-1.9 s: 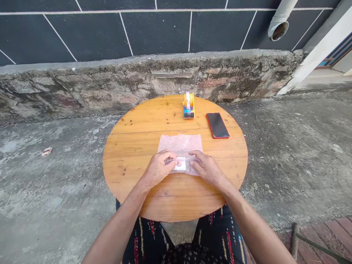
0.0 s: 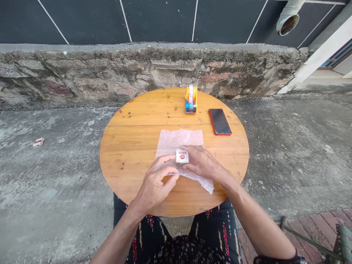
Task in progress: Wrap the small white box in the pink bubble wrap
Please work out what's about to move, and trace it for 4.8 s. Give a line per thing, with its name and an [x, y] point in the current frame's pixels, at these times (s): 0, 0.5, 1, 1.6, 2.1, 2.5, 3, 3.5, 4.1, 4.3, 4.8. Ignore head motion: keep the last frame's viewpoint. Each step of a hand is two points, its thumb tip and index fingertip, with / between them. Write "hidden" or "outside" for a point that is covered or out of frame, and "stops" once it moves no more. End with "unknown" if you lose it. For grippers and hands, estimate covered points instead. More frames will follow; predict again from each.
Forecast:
left hand: [174, 173]/[178, 176] [179, 155]/[181, 155] [180, 155]/[181, 156] [180, 157]/[180, 155] [181, 156]/[180, 155] [180, 156]/[180, 156] [180, 156]/[180, 156] [181, 155]/[182, 155] [157, 154]/[158, 152] [149, 163]/[147, 161] [158, 166]/[156, 165]
right hand: [185, 163]/[179, 148] [198, 159]/[196, 145] [199, 157]/[197, 150] [201, 158]/[200, 151] [203, 157]/[203, 150] [212, 170]/[216, 156] [215, 167]/[218, 154] [185, 167]/[177, 161] [183, 165]/[179, 162] [183, 165]/[179, 163] [183, 164]/[181, 164]

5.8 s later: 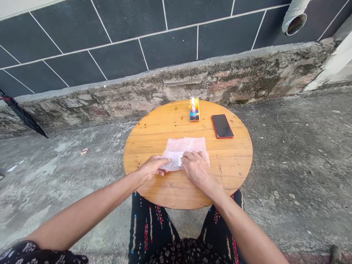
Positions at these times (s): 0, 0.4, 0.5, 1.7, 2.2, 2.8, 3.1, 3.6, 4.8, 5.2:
left hand: [174, 160]/[171, 162] [176, 161]/[173, 161] [176, 161]/[173, 159] [178, 161]/[178, 161] [180, 160]/[180, 158] [179, 158]/[177, 158] [181, 159]/[179, 160] [182, 161]/[184, 162] [183, 169]/[188, 166] [183, 168]/[188, 167]
right hand: [183, 162]/[184, 164] [184, 163]/[184, 165] [184, 163]/[184, 165] [184, 163]/[183, 164] [183, 163]/[183, 164] [183, 163]/[183, 164] [184, 162]/[182, 160] [186, 163]/[182, 149] [193, 162]/[184, 152] [200, 162]/[193, 155]

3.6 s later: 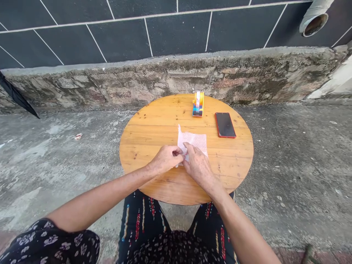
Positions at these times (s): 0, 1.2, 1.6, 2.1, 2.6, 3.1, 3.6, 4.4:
pink bubble wrap sheet: [191, 147] [186, 146] [186, 147] [187, 146] [190, 148] [190, 148] [187, 146] [183, 145]
left hand: [182, 157]/[184, 158] [182, 165]/[188, 162] [182, 164]/[187, 163] [182, 164]/[182, 167] [183, 163]/[184, 166] [183, 163]/[183, 167] [182, 162]/[183, 166] [181, 163]/[185, 164]
right hand: [186, 159]/[183, 144] [193, 159]/[185, 148] [201, 160]/[194, 152] [194, 162]/[189, 152] [210, 159]/[209, 156] [203, 159]/[205, 163] [196, 157]/[199, 162] [190, 161]/[185, 160]

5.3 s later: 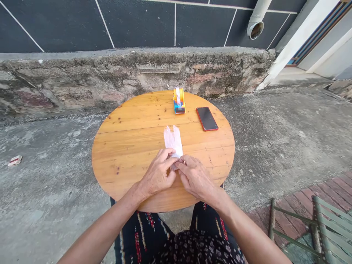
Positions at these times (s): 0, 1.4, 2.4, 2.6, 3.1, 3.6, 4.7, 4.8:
left hand: [172, 167]/[181, 162] [176, 161]/[180, 163] stops
right hand: [183, 171]/[173, 168] [185, 166]/[178, 161] [180, 137]/[175, 139] [181, 137]/[176, 139] [176, 141]/[174, 145] [179, 141]/[171, 143] [188, 155]/[177, 150] [187, 159]/[178, 150]

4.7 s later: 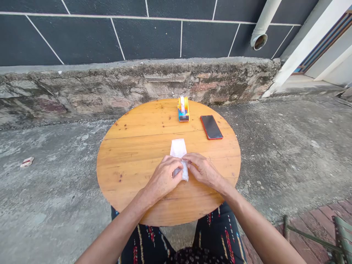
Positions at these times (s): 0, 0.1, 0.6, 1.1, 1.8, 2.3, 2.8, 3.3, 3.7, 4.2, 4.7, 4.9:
pink bubble wrap sheet: [180, 157] [180, 157] [180, 157] [180, 157] [180, 157] [179, 160] [178, 159] [179, 159] [180, 158] [179, 159] [179, 160] [178, 167]
small white box with red logo: hidden hidden hidden hidden hidden [179, 168] [178, 167] [179, 167] [180, 167] [179, 168] [179, 169] [178, 176]
left hand: [179, 171]/[183, 172] [179, 171]/[183, 173] [178, 171]/[183, 173] [179, 170]/[184, 171] [179, 170]/[184, 171] [171, 170]/[174, 163] [172, 170]/[176, 161] [173, 169]/[177, 161] [171, 177]/[176, 161] [171, 182]/[177, 162] [173, 181]/[180, 164] [172, 189]/[179, 170]
right hand: [191, 165]/[181, 160] [191, 170]/[181, 160] [186, 179]/[182, 162] [185, 178]/[180, 165] [183, 177]/[180, 167] [184, 177]/[181, 167] [184, 178]/[181, 167] [184, 177]/[181, 167] [184, 177]/[181, 167] [183, 177]/[180, 166] [183, 178]/[180, 167] [183, 186]/[179, 173]

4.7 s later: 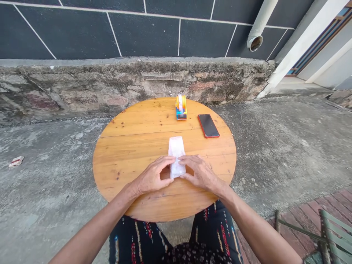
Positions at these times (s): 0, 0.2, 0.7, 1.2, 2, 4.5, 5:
pink bubble wrap sheet: [177, 157] [176, 164] [175, 169] [175, 169] [175, 170] [170, 167] [171, 164]
small white box with red logo: [177, 166] [176, 172] [175, 174] [175, 175] [176, 176] [172, 173] [171, 167]
left hand: [170, 178]/[177, 161] [170, 185]/[177, 167] [171, 186]/[175, 173] [166, 169]/[171, 165] [170, 165]/[168, 170] [171, 183]/[174, 167] [172, 176]/[176, 165]
right hand: [181, 175]/[178, 164] [181, 182]/[177, 170] [181, 180]/[176, 173] [180, 182]/[176, 173] [180, 183]/[176, 174] [174, 171]/[171, 173] [178, 175]/[170, 163]

